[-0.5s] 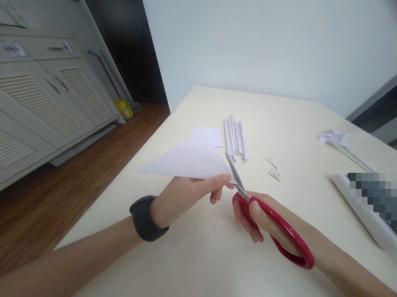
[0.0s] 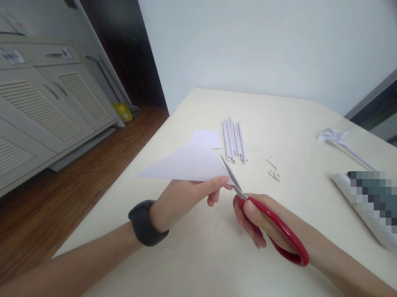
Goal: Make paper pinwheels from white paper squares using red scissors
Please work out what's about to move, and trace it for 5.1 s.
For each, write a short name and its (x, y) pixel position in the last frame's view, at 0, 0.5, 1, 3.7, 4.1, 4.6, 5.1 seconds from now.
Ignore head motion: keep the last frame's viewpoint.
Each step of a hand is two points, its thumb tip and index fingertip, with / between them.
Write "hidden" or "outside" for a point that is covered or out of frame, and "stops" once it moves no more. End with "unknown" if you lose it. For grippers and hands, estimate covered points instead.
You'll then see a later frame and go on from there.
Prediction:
creased white paper square: (190, 163) (191, 163) (191, 162) (197, 169) (198, 169) (199, 168) (202, 171)
right hand: (244, 206)/(252, 232) (238, 210)/(255, 235) (239, 208)/(256, 236) (251, 201)/(250, 234) (248, 207)/(259, 236) (246, 201)/(248, 235) (246, 200)/(248, 230)

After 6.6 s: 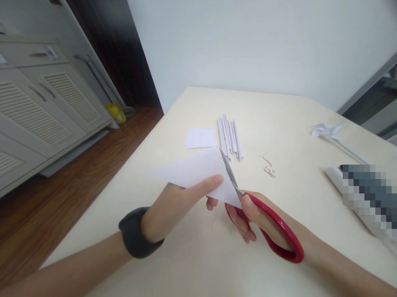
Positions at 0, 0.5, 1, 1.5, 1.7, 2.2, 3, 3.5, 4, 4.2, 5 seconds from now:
red-handled scissors: (249, 199) (249, 198) (248, 199) (252, 182) (250, 182) (247, 186) (255, 207) stops
creased white paper square: (202, 171) (203, 170) (203, 170) (208, 177) (212, 185) (215, 197) (227, 185) (231, 178) (230, 177) (229, 175) (231, 187)
left hand: (218, 178)/(204, 206) (216, 177)/(206, 207) (217, 177)/(207, 206) (225, 183)/(212, 212) (230, 197)/(219, 214) (236, 204)/(240, 220) (238, 206)/(240, 191) (237, 202)/(233, 175) (227, 176)/(234, 177) (225, 176)/(232, 172) (229, 182)/(235, 170)
right hand: (241, 199)/(238, 228) (241, 199)/(240, 228) (236, 203)/(247, 236) (245, 185)/(251, 214) (241, 186)/(244, 204) (251, 191)/(242, 187) (249, 178)/(246, 194) (243, 185)/(254, 198) (241, 188)/(244, 196) (245, 185)/(242, 194) (239, 195)/(237, 200)

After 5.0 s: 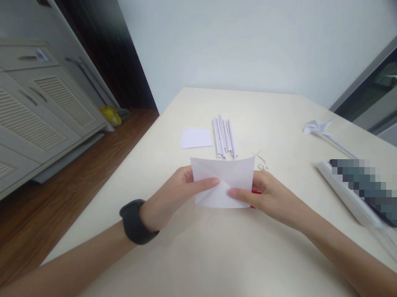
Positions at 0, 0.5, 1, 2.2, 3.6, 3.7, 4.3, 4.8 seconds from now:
creased white paper square: (223, 183) (224, 184) (220, 182) (224, 187) (228, 200) (228, 198) (218, 178) (219, 176)
left hand: (219, 178)/(227, 167) (223, 185)/(228, 174) (212, 172)/(223, 168) (223, 183)/(229, 175) (227, 184)/(225, 182) (226, 186)/(223, 184) (212, 169)/(210, 168) (216, 174)/(215, 168)
right hand: (230, 190)/(228, 195) (238, 173)/(236, 190) (236, 178)/(236, 197) (237, 175)/(230, 178) (230, 186)/(225, 184) (228, 188)/(224, 184) (229, 186)/(237, 198) (234, 180)/(236, 197)

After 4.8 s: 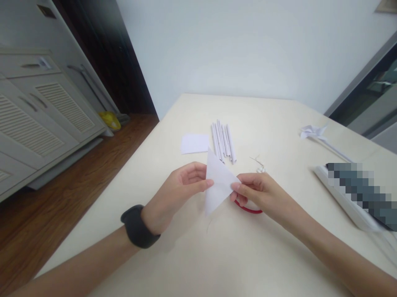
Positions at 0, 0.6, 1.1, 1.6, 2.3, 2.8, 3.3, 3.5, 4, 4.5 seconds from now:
creased white paper square: (219, 181) (217, 183) (217, 189) (213, 196) (214, 200) (214, 202) (224, 178) (224, 179) (220, 183) (229, 206)
left hand: (216, 180)/(215, 173) (216, 179)/(221, 170) (222, 186)/(228, 174) (220, 184)/(226, 178) (214, 174)/(218, 177) (208, 167)/(216, 174) (216, 180)/(218, 180) (218, 182)/(222, 179) (218, 180)/(218, 188) (227, 199)/(227, 208)
right hand: (234, 185)/(236, 202) (237, 181)/(239, 200) (231, 188)/(245, 204) (230, 191)/(249, 208) (230, 195)/(242, 212) (229, 196)/(241, 213) (239, 175)/(247, 195) (237, 177)/(247, 197) (232, 186)/(244, 205) (230, 194)/(232, 209)

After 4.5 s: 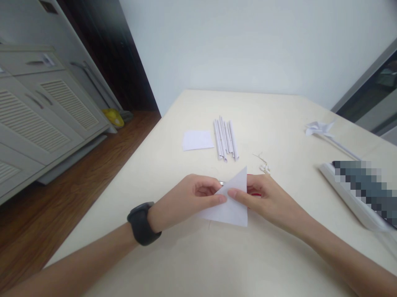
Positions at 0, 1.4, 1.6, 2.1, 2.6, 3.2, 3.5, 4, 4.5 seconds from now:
creased white paper square: (231, 203) (252, 192) (253, 188) (241, 203) (235, 216) (228, 195) (225, 196) (226, 208) (223, 202)
left hand: (229, 196)/(229, 205) (223, 187)/(221, 201) (220, 184)/(220, 198) (226, 190)/(231, 195) (231, 207)/(228, 211) (226, 188)/(219, 193) (225, 185)/(220, 191) (228, 194)/(225, 204) (226, 190)/(224, 194)
right hand: (232, 191)/(234, 206) (249, 172)/(257, 192) (252, 169)/(256, 185) (237, 183)/(244, 200) (231, 200)/(241, 213) (237, 187)/(245, 195) (236, 190)/(248, 196) (232, 192)/(238, 197) (238, 194)/(242, 196)

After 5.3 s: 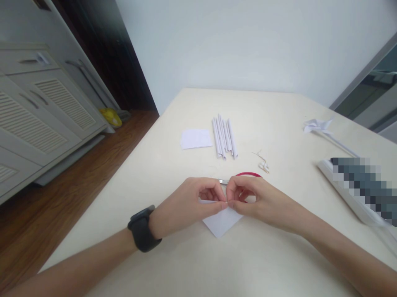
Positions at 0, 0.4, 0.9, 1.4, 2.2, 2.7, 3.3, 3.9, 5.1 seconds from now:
creased white paper square: (220, 215) (220, 215) (221, 214) (220, 214) (220, 203) (224, 209) (229, 212) (237, 204) (231, 198)
left hand: (225, 203)/(228, 209) (226, 202)/(226, 209) (228, 200)/(225, 207) (227, 200)/(223, 206) (223, 191)/(218, 197) (229, 196)/(226, 200) (226, 199)/(225, 203) (219, 190)/(215, 195) (229, 211)/(245, 183)
right hand: (235, 205)/(234, 206) (235, 203)/(236, 206) (236, 202)/(238, 205) (237, 202)/(240, 205) (250, 183)/(253, 189) (229, 197)/(232, 201) (230, 201)/(238, 210) (241, 192)/(250, 202) (235, 182)/(237, 198)

